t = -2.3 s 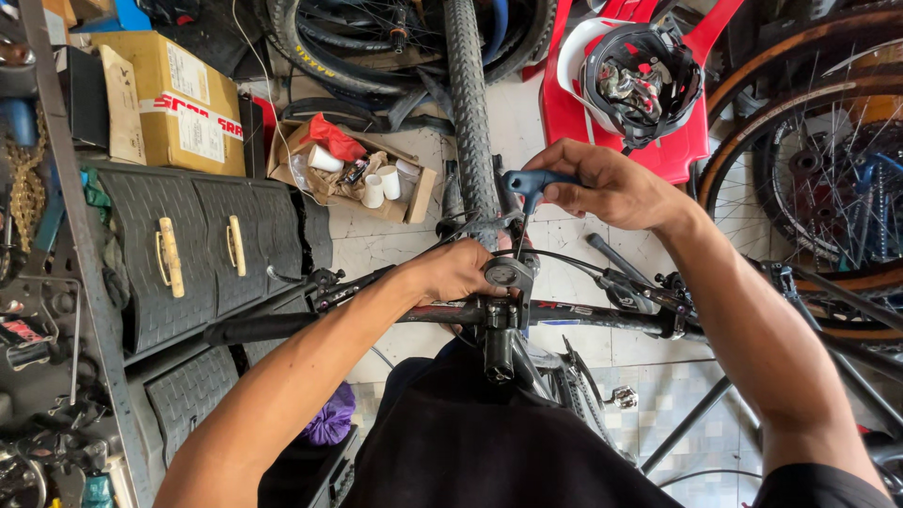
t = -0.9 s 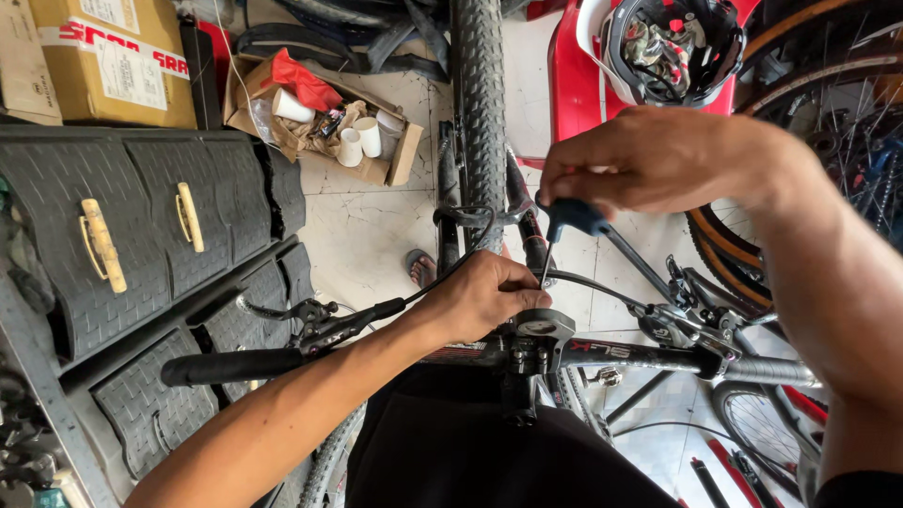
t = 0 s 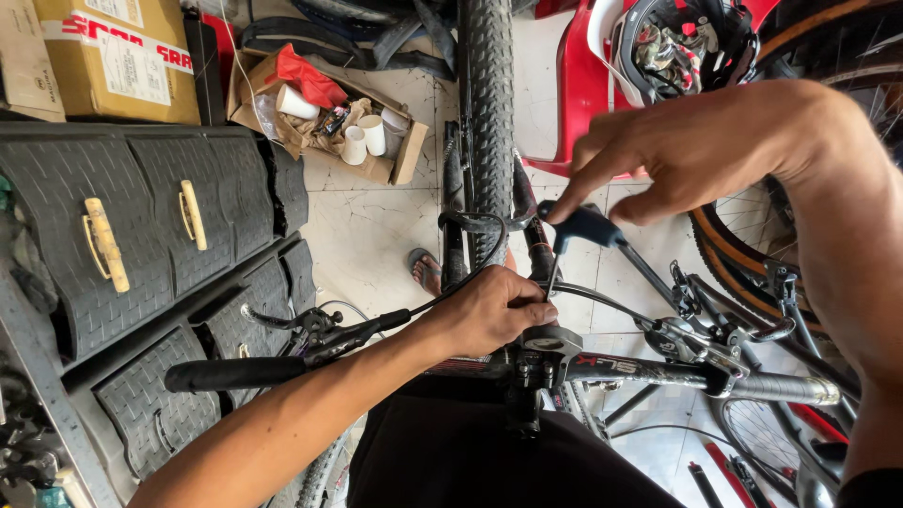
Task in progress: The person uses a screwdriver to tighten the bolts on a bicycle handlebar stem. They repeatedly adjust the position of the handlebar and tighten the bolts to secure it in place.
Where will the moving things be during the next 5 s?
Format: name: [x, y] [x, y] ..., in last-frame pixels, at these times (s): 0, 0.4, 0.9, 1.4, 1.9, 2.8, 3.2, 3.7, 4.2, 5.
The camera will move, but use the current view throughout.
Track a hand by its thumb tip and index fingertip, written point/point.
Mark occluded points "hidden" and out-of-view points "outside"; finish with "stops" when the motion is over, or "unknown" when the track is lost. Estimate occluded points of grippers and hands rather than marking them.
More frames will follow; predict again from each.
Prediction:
left hand: [557, 311]/[546, 321] [562, 315]/[537, 331] [556, 316]/[538, 332] [560, 316]/[544, 330] [559, 309]/[533, 331] [550, 321]/[529, 338] [517, 320]/[536, 320] [510, 315]/[530, 298] [512, 315]/[529, 300] [522, 312]/[522, 303]
right hand: [594, 225]/[545, 221] [544, 206]/[516, 206] [582, 227]/[526, 215] [574, 237]/[533, 220] [570, 230]/[547, 203] [560, 221]/[524, 218] [559, 208]/[529, 209] [553, 221]/[524, 191] [557, 231]/[543, 196] [571, 252]/[554, 219]

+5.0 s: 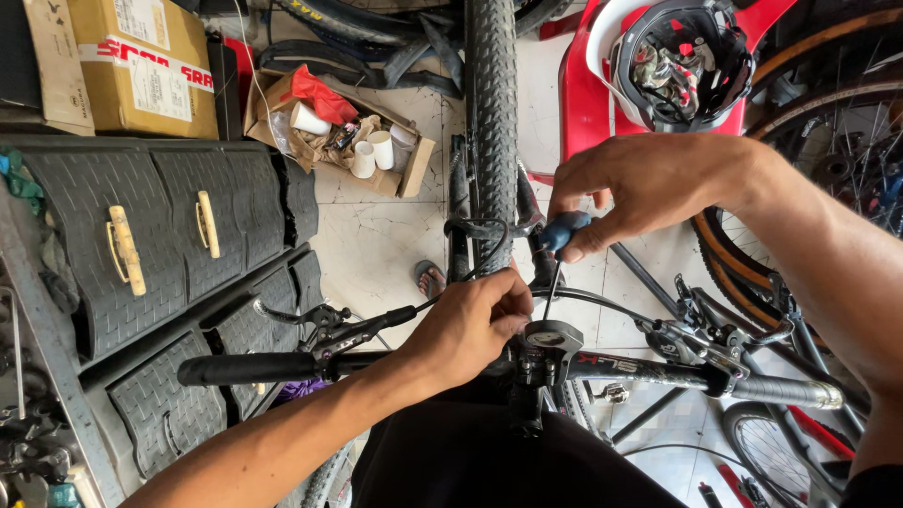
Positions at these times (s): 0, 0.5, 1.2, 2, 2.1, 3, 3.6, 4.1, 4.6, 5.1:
blue T-handle hex screwdriver: [560, 237] [581, 212] [593, 211] [580, 212] [581, 211] [551, 232] [530, 232] [524, 234] [520, 238] [534, 223]
left hand: [522, 319]/[522, 311] [509, 335]/[518, 327] [498, 332]/[520, 329] [508, 337]/[515, 336] [507, 337]/[517, 337] [499, 335]/[505, 339] [520, 329]/[498, 345] [535, 312]/[519, 325] [529, 306]/[527, 324] [535, 288]/[530, 306]
right hand: [569, 261]/[553, 229] [592, 234]/[556, 198] [606, 234]/[572, 208] [597, 230]/[561, 199] [594, 229]/[558, 199] [560, 245]/[515, 223] [535, 243]/[484, 240] [539, 231]/[502, 212] [510, 229]/[491, 221] [534, 210]/[498, 207]

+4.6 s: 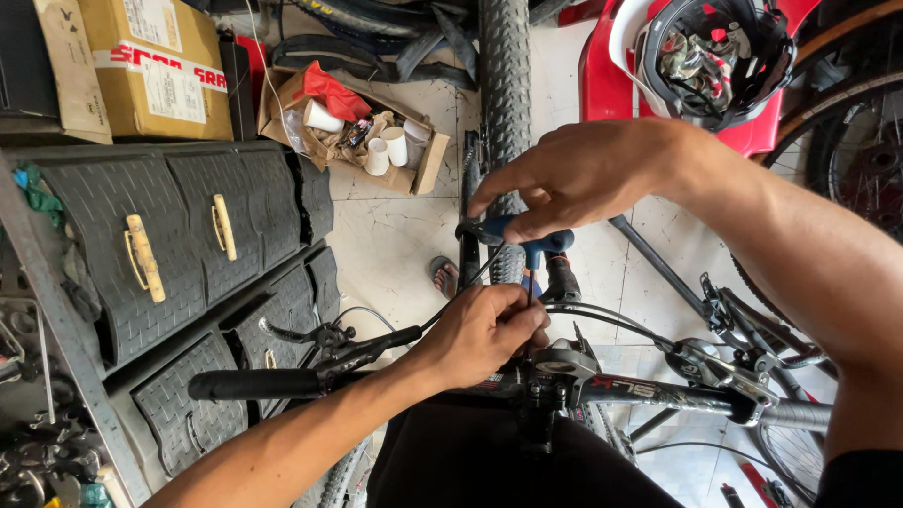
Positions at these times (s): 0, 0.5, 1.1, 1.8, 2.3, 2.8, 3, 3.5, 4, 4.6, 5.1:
blue T-handle hex screwdriver: [532, 241] [546, 229] [552, 248] [559, 243] [564, 222] [558, 205] [568, 203] [560, 214] [560, 234] [557, 213] [562, 234]
black mountain bike: [540, 395] [546, 382] [541, 371] [545, 347] [551, 327] [550, 329] [550, 327] [547, 331] stops
left hand: [541, 311]/[539, 328] [548, 292]/[543, 310] [545, 277]/[545, 295] [543, 259]/[545, 277] [549, 252]/[551, 268] [551, 259]/[551, 276] [550, 256]/[550, 275] [549, 257]/[550, 275] [545, 269]/[548, 284] stops
right hand: [521, 232]/[502, 223] [546, 213]/[509, 209] [571, 239]/[520, 218] [579, 223]/[529, 203] [588, 208]/[556, 188] [582, 200]/[557, 175] [583, 168]/[550, 150] [556, 183]/[526, 167] [588, 218]/[543, 197] [554, 208]/[591, 185] [587, 235]/[558, 199]

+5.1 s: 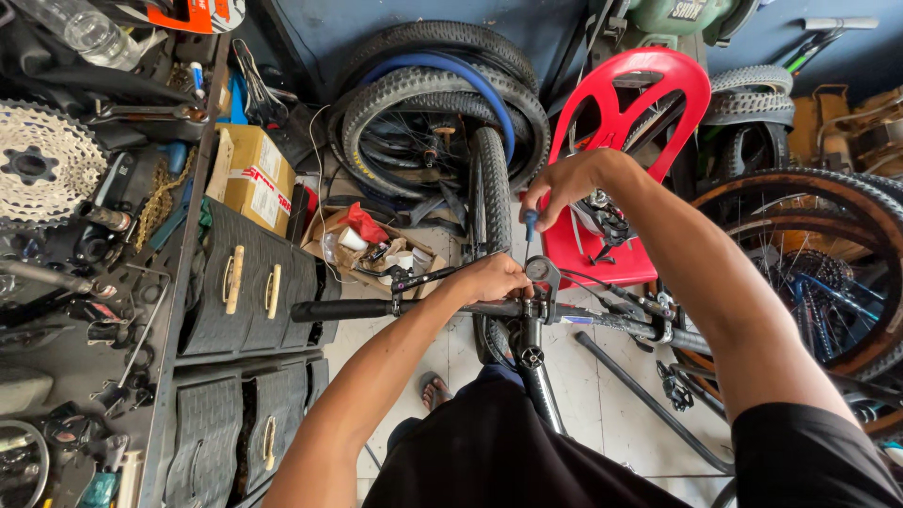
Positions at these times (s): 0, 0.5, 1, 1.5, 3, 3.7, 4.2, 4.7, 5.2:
blue T-handle hex screwdriver: [529, 224] [520, 222] [521, 222] [514, 221] [180, 318] [35, 447] hidden hidden hidden
black mountain bike: [532, 334] [532, 333] [532, 332] [526, 336] [406, 398] [467, 393] [637, 407] [650, 466] outside
left hand: [526, 279]/[528, 296] [527, 278]/[527, 295] [526, 279]/[527, 294] [522, 282]/[522, 298] [199, 320]/[213, 314] [190, 361]/[148, 346] [442, 312]/[414, 292] [495, 350]/[477, 308] outside/[517, 428]
right hand: [544, 233]/[527, 224] [498, 219]/[514, 216] [510, 212]/[504, 210] [511, 242]/[485, 220] [255, 335]/[224, 274] [413, 319]/[416, 294] outside outside outside

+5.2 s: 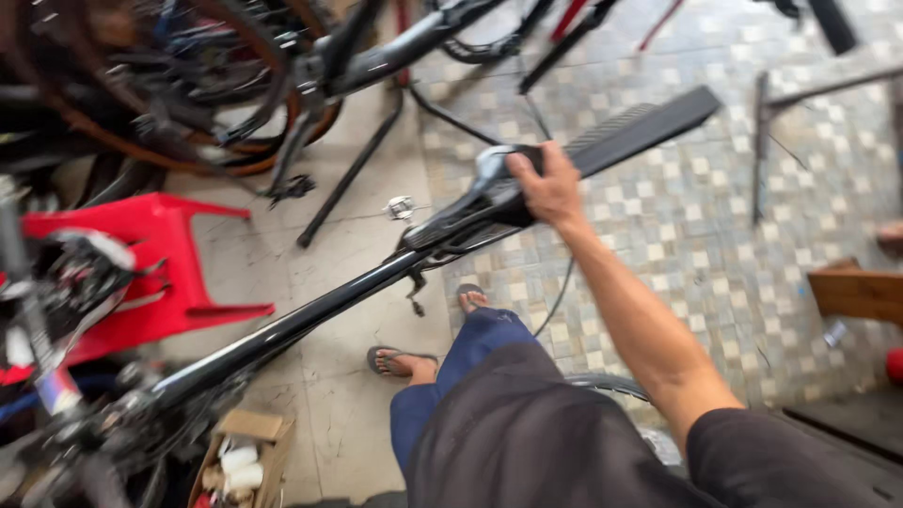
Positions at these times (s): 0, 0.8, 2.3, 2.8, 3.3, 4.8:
black mountain bike: [346, 296] [434, 424] [304, 262] [329, 237] [359, 224] [316, 469]
left hand: [300, 437]/[214, 441] [408, 422]/[315, 389] [331, 203]/[317, 209] [310, 180]/[293, 209] [487, 172]/[486, 159] [520, 429]/[517, 434]
right hand: [512, 157]/[529, 155] [460, 345]/[471, 285] [332, 246]/[251, 207] [342, 237]/[262, 195] [385, 239]/[304, 240] outside

